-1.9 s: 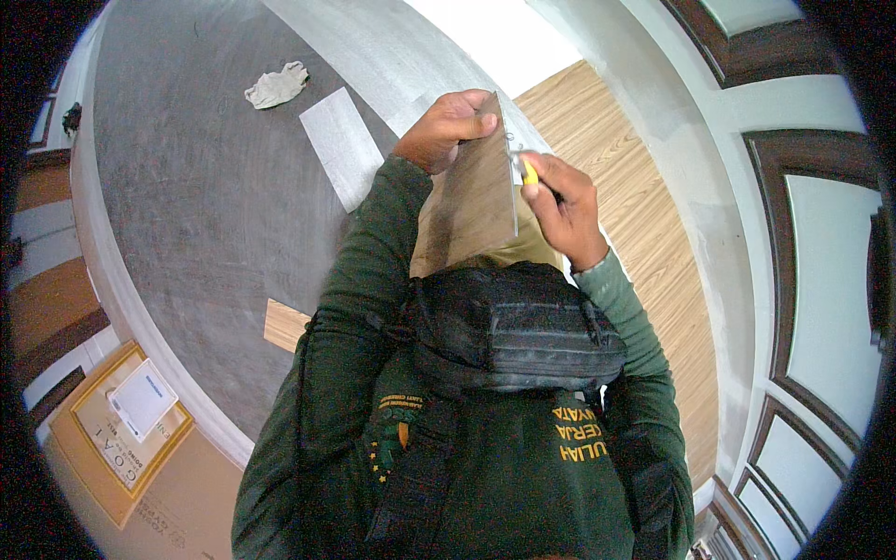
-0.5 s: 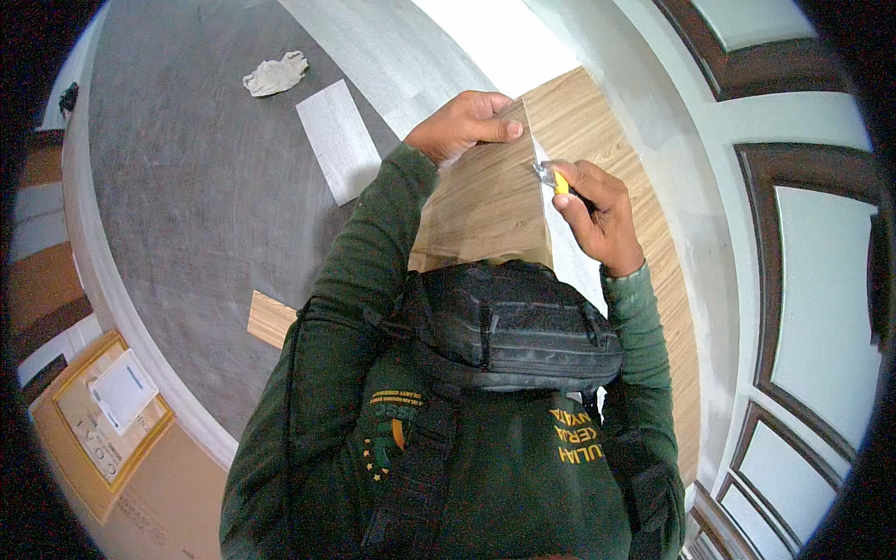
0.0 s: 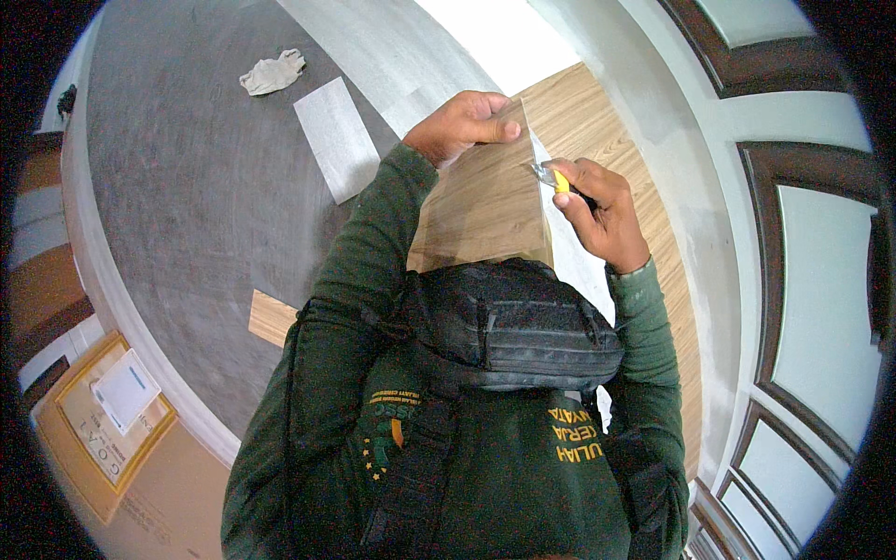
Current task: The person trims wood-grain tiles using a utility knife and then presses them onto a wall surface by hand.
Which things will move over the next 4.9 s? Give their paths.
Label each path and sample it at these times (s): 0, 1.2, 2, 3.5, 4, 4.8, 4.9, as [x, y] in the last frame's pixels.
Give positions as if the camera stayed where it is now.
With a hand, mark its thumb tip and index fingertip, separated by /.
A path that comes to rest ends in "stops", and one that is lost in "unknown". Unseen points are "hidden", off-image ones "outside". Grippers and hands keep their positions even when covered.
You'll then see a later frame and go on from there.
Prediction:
yellow and black utility knife: [567, 186] [568, 176] [560, 146] [580, 126] [573, 192] [572, 175] [567, 171]
left hand: [520, 129]/[525, 123] [523, 135]/[527, 129] [528, 135]/[532, 130] [535, 141]/[542, 137] [532, 134]/[538, 129] [531, 132]/[537, 133] [527, 128]/[529, 129]
right hand: [554, 196]/[550, 169] [554, 187]/[551, 160] [550, 154]/[546, 132] [574, 128]/[569, 109] [564, 202]/[557, 175] [561, 192]/[556, 165] [556, 181]/[553, 157]

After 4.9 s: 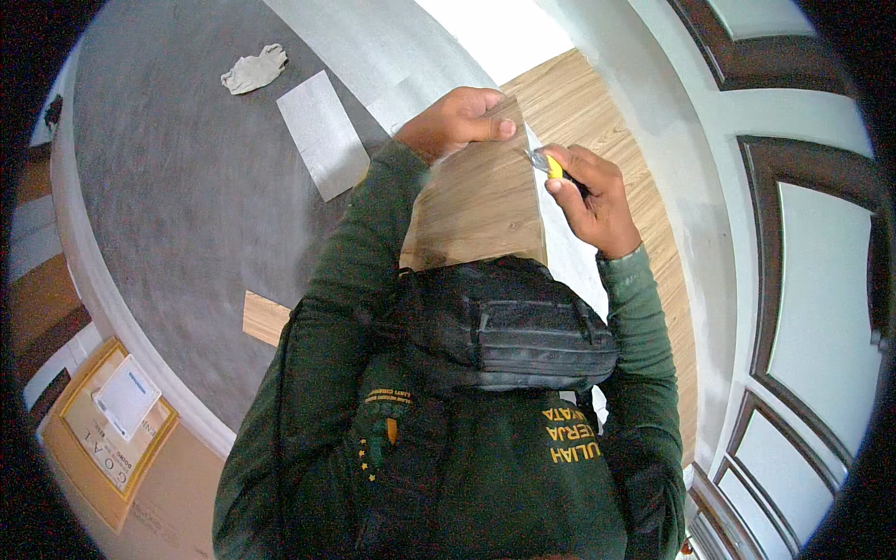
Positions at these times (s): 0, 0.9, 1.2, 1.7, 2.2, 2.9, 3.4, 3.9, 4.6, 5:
wood-grain vinyl tile: [476, 195] [481, 197] [479, 199] [481, 197] [482, 199] [461, 175] [451, 143] [441, 128] [517, 131] [531, 128]
yellow and black utility knife: [560, 172] [561, 157] [562, 162] [558, 143] [552, 122] [565, 184] [530, 165] [504, 124] [564, 155] [568, 160]
left hand: [517, 126]/[521, 125] [523, 140]/[526, 137] [520, 137]/[525, 131] [524, 135]/[529, 133] [527, 131]/[534, 131] [489, 91]/[482, 85] [461, 48]/[460, 24] [399, 62]/[401, 66] [451, 120]/[449, 119] [466, 75]/[457, 53]
right hand: [549, 183]/[545, 157] [546, 166]/[544, 143] [548, 173]/[545, 147] [546, 152]/[542, 131] [542, 127]/[540, 109] [570, 166]/[573, 138] [516, 146]/[513, 141] [492, 108]/[492, 116] [566, 137]/[567, 147] [569, 141]/[570, 150]

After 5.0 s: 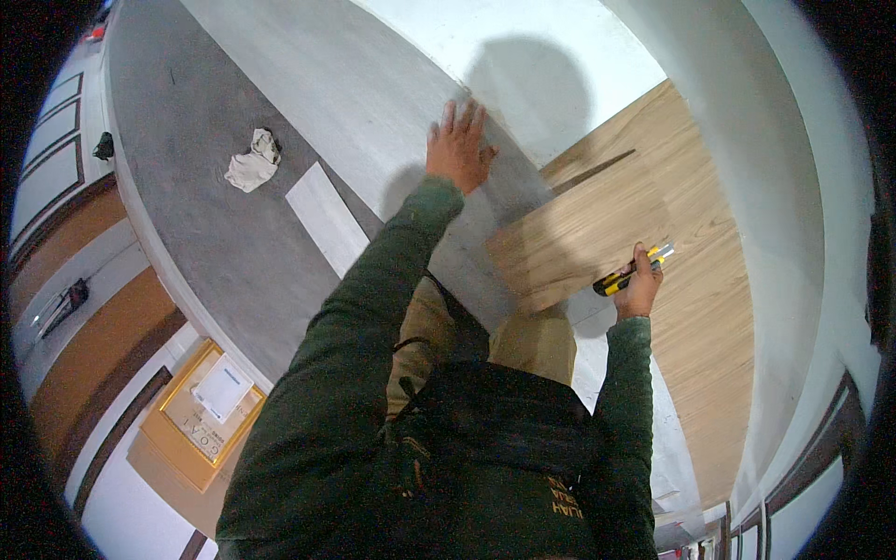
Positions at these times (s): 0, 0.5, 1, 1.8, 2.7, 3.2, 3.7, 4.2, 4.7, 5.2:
yellow and black utility knife: [631, 272] [626, 286] [655, 289] [529, 129] [497, 104] [490, 98] [495, 110] [496, 114] [486, 104] [471, 85]
left hand: [494, 143]/[479, 107] [460, 114]/[459, 88] [468, 99]/[453, 81] [459, 114]/[446, 89] [466, 105]/[450, 81] [466, 106]/[451, 82] [463, 104]/[447, 80] stops
right hand: [640, 242]/[640, 253] [636, 261]/[635, 271] [663, 262]/[666, 256] [516, 116]/[522, 99] [501, 116]/[495, 97] [495, 103]/[487, 87] [494, 110]/[489, 93] [497, 115]/[492, 101] [491, 110]/[483, 94] [475, 92]/[469, 75]

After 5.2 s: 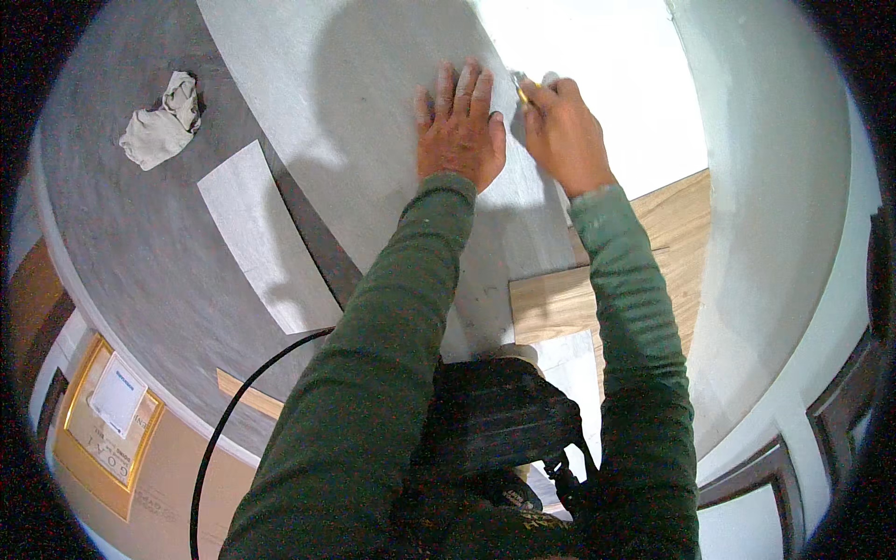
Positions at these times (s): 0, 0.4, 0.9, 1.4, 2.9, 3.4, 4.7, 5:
yellow and black utility knife: [525, 97] [510, 66] [534, 123] [545, 138] [547, 139] [538, 101] [603, 363] [605, 366]
left hand: [497, 117]/[483, 72] [498, 118]/[484, 71] [498, 120]/[485, 75] [496, 113]/[484, 68] [495, 117]/[490, 73] [494, 114]/[487, 72] [493, 79]/[495, 67] [492, 75]/[498, 71]
right hand: [528, 108]/[526, 81] [516, 76]/[512, 54] [545, 136]/[536, 109] [549, 148]/[545, 125] [548, 149]/[545, 123] [539, 112]/[536, 89] [595, 359]/[618, 359] [629, 320]/[651, 320]

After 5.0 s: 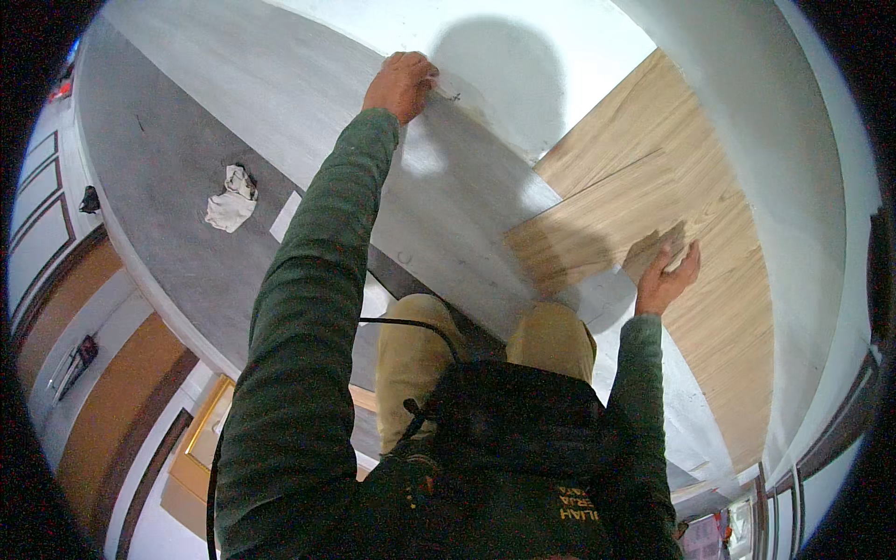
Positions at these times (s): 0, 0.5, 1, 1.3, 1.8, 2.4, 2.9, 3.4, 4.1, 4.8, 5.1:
wood-grain vinyl tile: [598, 223] [598, 223] [598, 223] [598, 223] [609, 215] [532, 76] [549, 76] [564, 92] [540, 85] [565, 74] [559, 69]
left hand: [425, 80]/[430, 74] [421, 86]/[424, 86] [398, 71]/[396, 61] [412, 139]/[404, 131] [561, 257]/[554, 207] [463, 76]/[463, 78] [488, 48]/[490, 50] [503, 50]/[495, 46] [527, 74]/[502, 41] [535, 152]/[518, 88] [531, 150]/[511, 89]
right hand: [666, 245]/[695, 240] [657, 224]/[681, 220] [657, 225]/[681, 219] [656, 224]/[681, 220] [659, 223]/[682, 219] [657, 224]/[683, 221] [654, 223]/[680, 219] stops

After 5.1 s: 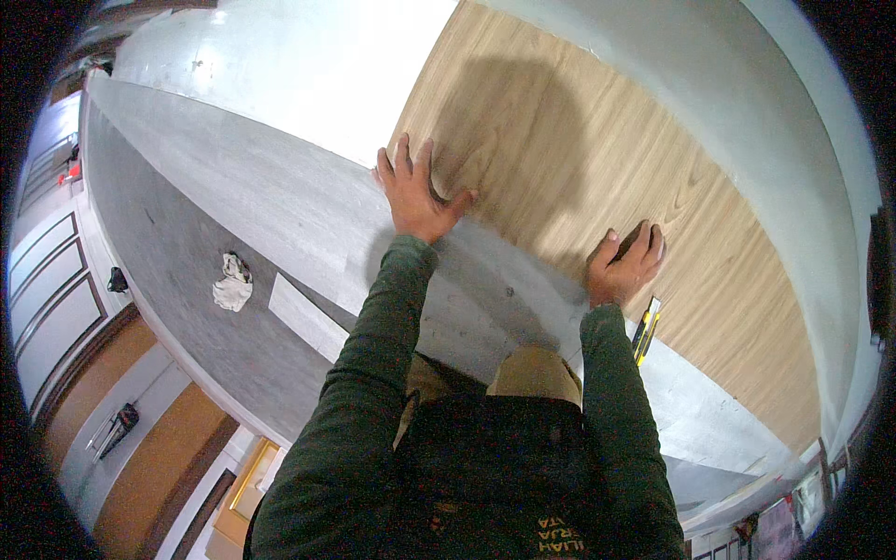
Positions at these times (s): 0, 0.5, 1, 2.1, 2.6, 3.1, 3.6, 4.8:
left hand: [470, 194]/[431, 140] [446, 198]/[391, 154] [445, 190]/[375, 150] [421, 189]/[371, 169] [397, 186]/[361, 164] [405, 182]/[372, 161] [415, 183]/[371, 166] [418, 189]/[385, 167]

